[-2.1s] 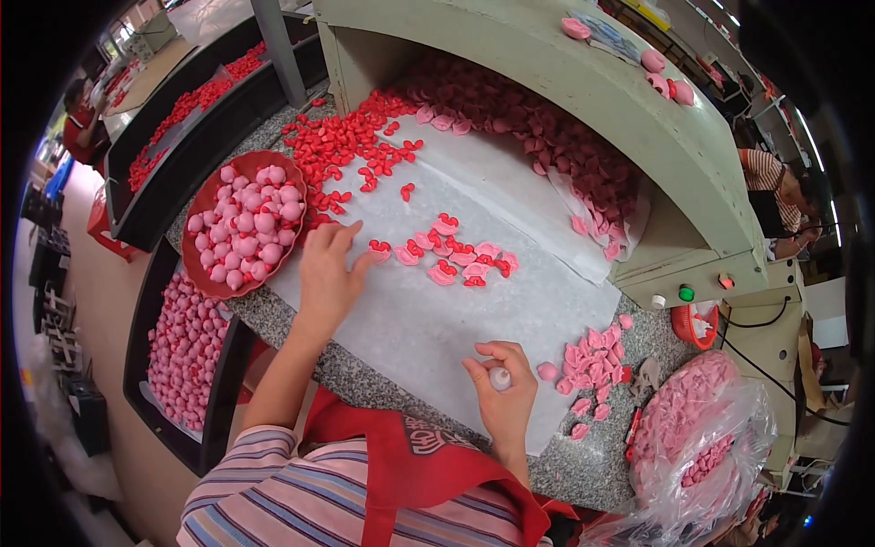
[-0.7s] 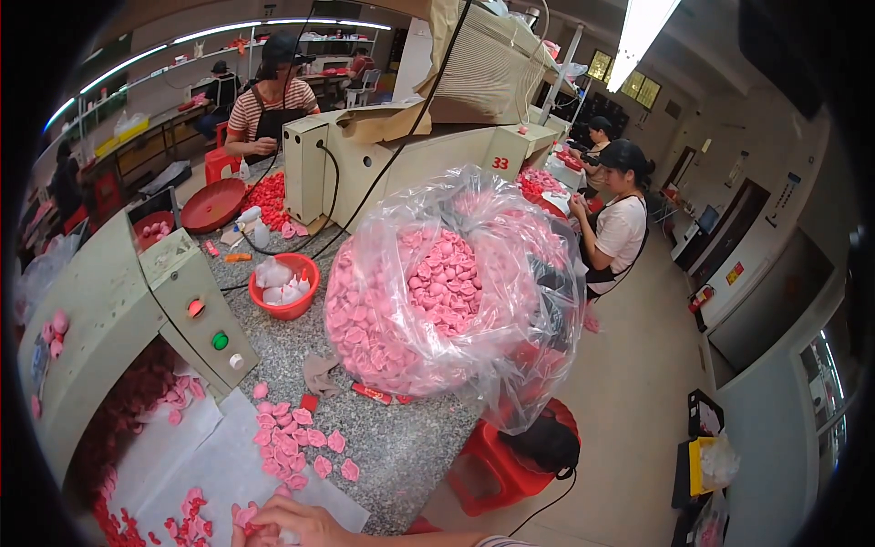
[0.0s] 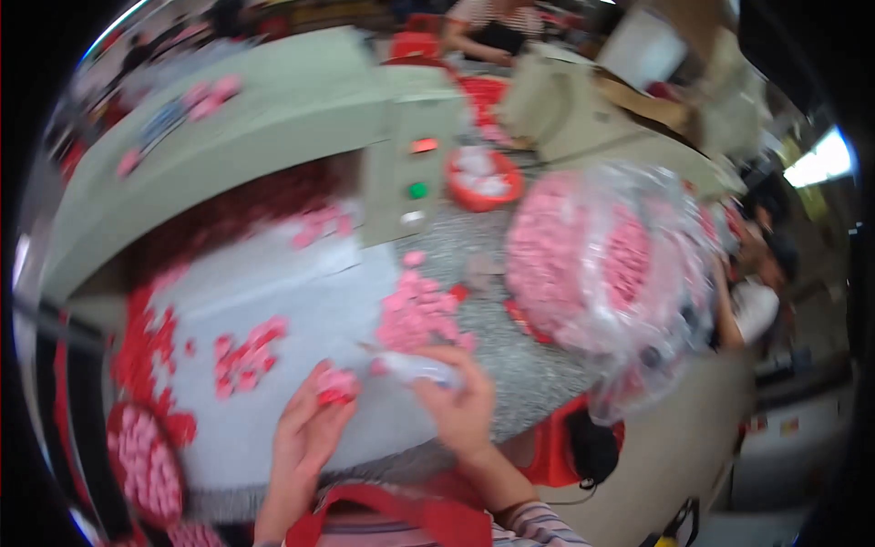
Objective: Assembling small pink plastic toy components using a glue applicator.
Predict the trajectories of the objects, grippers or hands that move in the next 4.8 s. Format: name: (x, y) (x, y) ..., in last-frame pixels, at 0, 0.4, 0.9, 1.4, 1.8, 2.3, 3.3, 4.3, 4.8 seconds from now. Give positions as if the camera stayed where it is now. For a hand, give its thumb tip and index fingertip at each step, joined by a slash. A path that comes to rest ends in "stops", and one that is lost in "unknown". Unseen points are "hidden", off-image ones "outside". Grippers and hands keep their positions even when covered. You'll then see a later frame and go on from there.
small white glue bottle: (421, 369) (402, 434) (388, 435) (389, 436) (385, 439) (391, 439) (400, 431) stops
left hand: (306, 392)/(324, 361) (307, 396)/(332, 369) stops
right hand: (416, 381)/(420, 351) (394, 435)/(389, 414) (373, 430)/(370, 412) (378, 430)/(372, 416) (370, 430)/(365, 417) (376, 433)/(371, 417) (384, 423)/(382, 407) stops

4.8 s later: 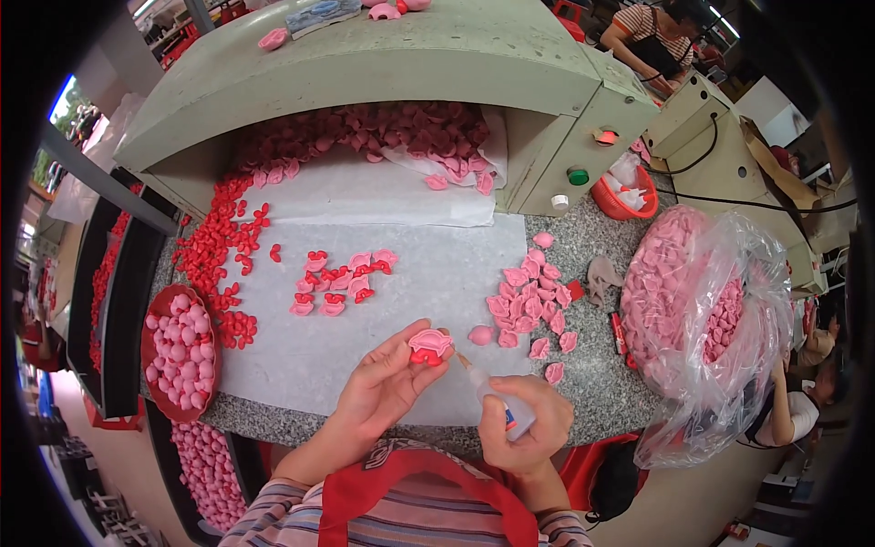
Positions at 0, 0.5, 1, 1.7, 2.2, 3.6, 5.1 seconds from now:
small white glue bottle: (506, 408) (498, 410) (490, 413) (483, 424) (484, 424) (571, 387) (523, 378)
pink toy half-shell with red feet: hidden (429, 344) (427, 344) (428, 345) hidden (444, 345) (448, 358)
plain pink toy half-shell: (554, 372) (554, 372) (554, 372) (554, 372) (554, 372) (550, 371) (485, 365)

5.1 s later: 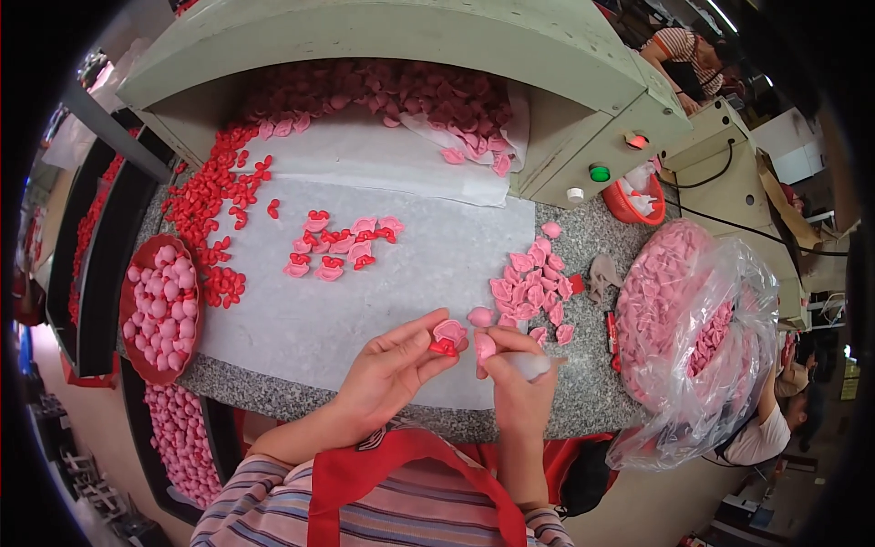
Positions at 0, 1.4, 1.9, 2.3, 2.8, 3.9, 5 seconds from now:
small white glue bottle: (525, 365) (490, 401) (500, 388) (497, 392) (491, 352) (471, 371) (476, 385)
pink toy half-shell with red feet: (448, 336) (445, 357) (452, 366) (444, 374) (434, 330) (431, 335) (436, 347)
plain pink toy half-shell: (484, 347) (454, 355) (453, 362) (444, 370) (431, 319) (422, 332) (426, 343)
left hand: (420, 331)/(442, 313) (442, 370)/(457, 334) (430, 368)/(451, 337) (438, 397)/(446, 348) (414, 322)/(440, 321) (404, 333)/(431, 324) (423, 357)/(443, 336)
right hand: (493, 360)/(485, 332) (454, 373)/(472, 356) (444, 388)/(468, 352) (444, 388)/(460, 353) (434, 351)/(457, 314) (417, 363)/(446, 333) (428, 367)/(455, 349)

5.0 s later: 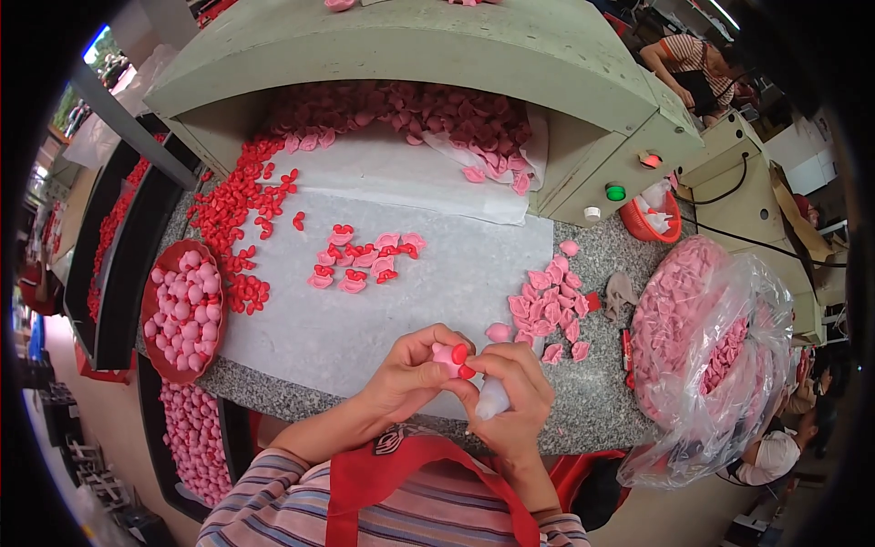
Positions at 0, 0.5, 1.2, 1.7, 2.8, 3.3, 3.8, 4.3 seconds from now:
small white glue bottle: (492, 398) (506, 368) (515, 389) (485, 400) (492, 403) (502, 410) (499, 411) (515, 402)
pink toy half-shell with red feet: (455, 360) (463, 364) (454, 353) (457, 380) (466, 381) (460, 385) (462, 386) (486, 383)
plain pink toy half-shell: (446, 356) (458, 358) (456, 343) (454, 369) (459, 373) (456, 375) (460, 377) (479, 375)
left hand: (443, 369)/(462, 349) (449, 355)/(471, 346) (461, 373)/(464, 330) (461, 396)/(473, 359) (469, 404)/(476, 370) (464, 410)/(476, 370) (464, 413)/(479, 366) (460, 384)/(480, 356)
right hand: (447, 379)/(474, 362) (464, 379)/(462, 341) (472, 380)/(492, 330) (424, 421)/(458, 324) (433, 412)/(461, 339) (465, 397)/(471, 353) (466, 397)/(474, 346) (465, 396)/(480, 346)

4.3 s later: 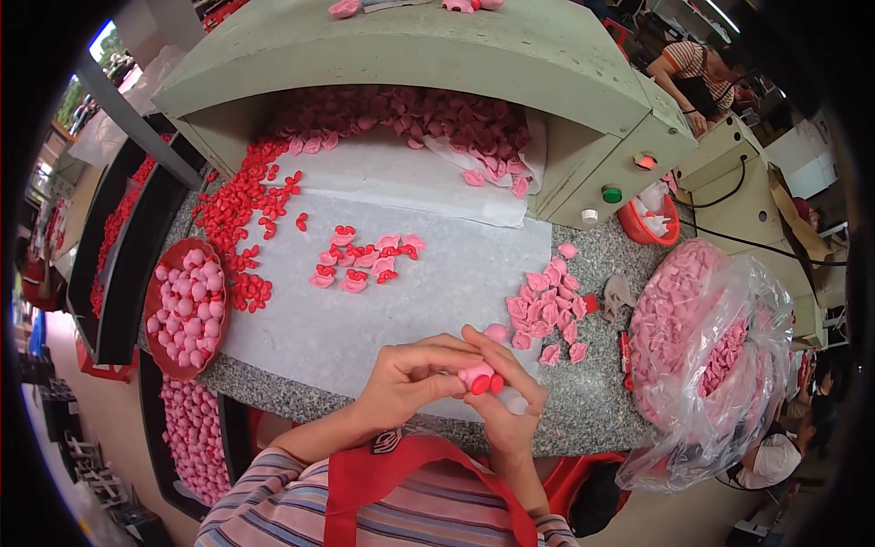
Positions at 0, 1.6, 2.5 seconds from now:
small white glue bottle: (511, 399) (511, 367) (511, 377)
pink toy half-shell with red feet: (483, 380) (462, 359) (450, 380)
plain pink toy half-shell: (476, 372) (460, 348) (457, 372)
left hand: (457, 380)/(476, 353) (445, 352)/(464, 333) (441, 362)/(469, 340)
right hand: (462, 393)/(477, 343) (475, 359)/(472, 337) (472, 376)/(468, 352)

